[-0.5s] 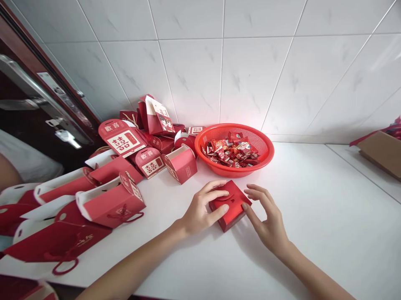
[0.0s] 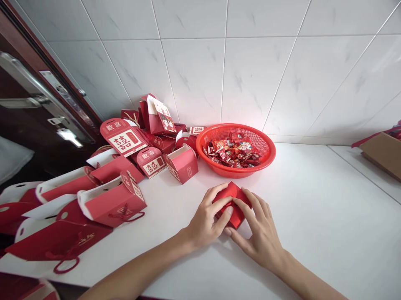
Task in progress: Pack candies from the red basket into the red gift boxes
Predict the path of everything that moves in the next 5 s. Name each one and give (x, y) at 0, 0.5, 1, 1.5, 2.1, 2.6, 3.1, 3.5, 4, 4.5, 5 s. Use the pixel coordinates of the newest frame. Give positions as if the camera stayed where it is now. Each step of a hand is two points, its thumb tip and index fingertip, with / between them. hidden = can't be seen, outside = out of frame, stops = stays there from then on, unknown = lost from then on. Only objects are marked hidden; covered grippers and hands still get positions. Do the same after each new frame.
red gift box with gold lettering: (231, 205) (244, 203) (347, 187) (359, 186) (361, 189) stops
red gift box with double-happiness print: (182, 164) (182, 164) (182, 164) (182, 164) (182, 164) (182, 164) (187, 168) (209, 197) (241, 207) (237, 206) (227, 198)
left hand: (229, 208)/(235, 196) (228, 213)/(237, 198) (220, 198)/(226, 199) (207, 187)/(214, 187) (110, 174)/(116, 173) (173, 155)/(175, 156) (177, 162)/(168, 168) (201, 190)/(190, 199) (239, 203)/(239, 193) (220, 201)/(233, 195) (208, 200)/(221, 182)
right hand: (228, 224)/(233, 200) (246, 207)/(246, 191) (343, 167)/(333, 166) (342, 172)/(343, 160) (253, 204)/(249, 205) (253, 204)/(248, 207) (250, 201)/(246, 207) (253, 196)/(247, 187) (252, 209)/(242, 190) (266, 202)/(258, 197) (256, 197)/(246, 188)

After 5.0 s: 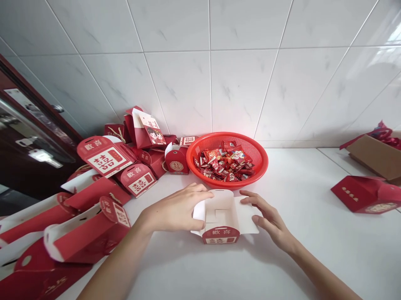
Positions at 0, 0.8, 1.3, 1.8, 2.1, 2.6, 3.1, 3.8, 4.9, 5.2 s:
handful of small wrapped candies: hidden hidden hidden hidden (221, 152) (213, 151) (210, 150) (210, 155) (208, 153) (207, 150)
left hand: (201, 224)/(214, 198) (213, 195)/(217, 191) (218, 157)/(219, 158) (219, 164)/(221, 165) (218, 159)/(219, 151) (216, 152)/(216, 156) (214, 149)/(209, 155) (210, 152)/(204, 157) (212, 151)/(211, 151) (208, 146)/(207, 147)
right hand: (252, 214)/(241, 204) (239, 158)/(237, 159) (238, 164)/(234, 160) (235, 169)/(227, 167) (228, 158)/(220, 159) (227, 161)/(221, 165) (229, 181)/(214, 180) (225, 158)/(224, 158) (209, 180)/(212, 181) (212, 171)/(208, 173)

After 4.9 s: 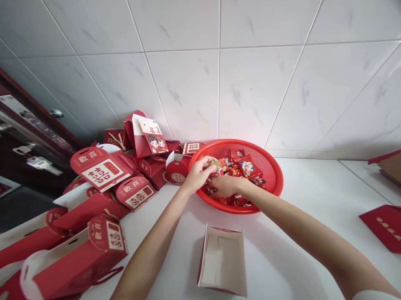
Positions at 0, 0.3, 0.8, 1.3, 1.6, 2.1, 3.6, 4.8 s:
handful of small wrapped candies: (214, 167) (213, 165) (208, 162) (208, 163) (214, 165) (217, 167) (226, 169) (214, 159)
left hand: (219, 166)/(217, 164) (214, 161)/(213, 160) (209, 157)/(207, 156) (209, 159)/(209, 155) (218, 162)/(215, 157) (224, 167)/(221, 160) (228, 170)/(229, 165) (219, 161)/(214, 150)
right hand: (214, 196)/(217, 197) (218, 185)/(213, 187) (213, 191)/(211, 186) (231, 171)/(229, 168) (227, 171)/(229, 161) (229, 177)/(220, 167) (230, 172)/(235, 169) (246, 171)/(242, 162)

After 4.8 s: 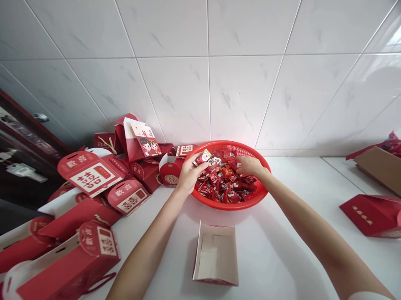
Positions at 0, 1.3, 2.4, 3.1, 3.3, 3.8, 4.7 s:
handful of small wrapped candies: (207, 160) (208, 161) (224, 173) (211, 169) (212, 169) (208, 168) (218, 180)
large red and gold candy packet: hidden hidden (248, 166) (224, 149) (224, 149) (219, 148) (266, 161)
left hand: (212, 162)/(207, 152) (210, 162)/(205, 152) (240, 173)/(237, 159) (217, 158)/(212, 142) (218, 158)/(213, 143) (213, 157)/(209, 141) (222, 180)/(224, 160)
right hand: (239, 171)/(235, 162) (222, 168)/(219, 161) (249, 168)/(245, 157) (230, 173)/(224, 174) (227, 178)/(220, 174) (224, 174)/(221, 170) (277, 165)/(270, 164)

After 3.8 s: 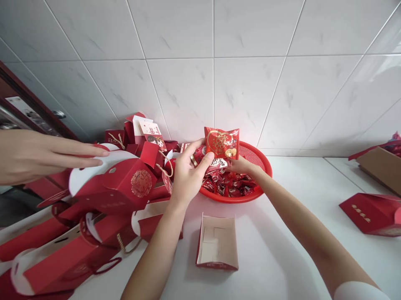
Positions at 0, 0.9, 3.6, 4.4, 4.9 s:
handful of small wrapped candies: (211, 162) (220, 174) (212, 228) (216, 192) (228, 205)
large red and gold candy packet: (222, 143) (264, 156) (232, 237) stops
left hand: (216, 152)/(212, 138) (224, 173)/(226, 155) (214, 223)/(227, 224) (225, 195)/(225, 183) (232, 205)/(239, 196)
right hand: (225, 170)/(223, 166) (274, 159)/(269, 159) (240, 223)/(225, 237) (241, 228)/(238, 242) (241, 210)/(239, 208)

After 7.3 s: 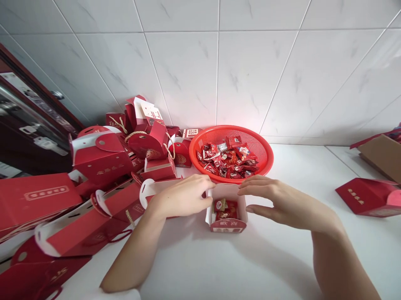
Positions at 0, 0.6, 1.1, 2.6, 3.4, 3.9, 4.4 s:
red gift box with double-happiness print: (227, 209) (224, 212) (223, 215) (231, 214) (232, 211) (285, 201) (338, 191)
right hand: (246, 206)/(237, 203) (234, 210)/(220, 194) (237, 221)/(215, 201) (239, 215)/(243, 207) (226, 222)/(231, 205) unknown

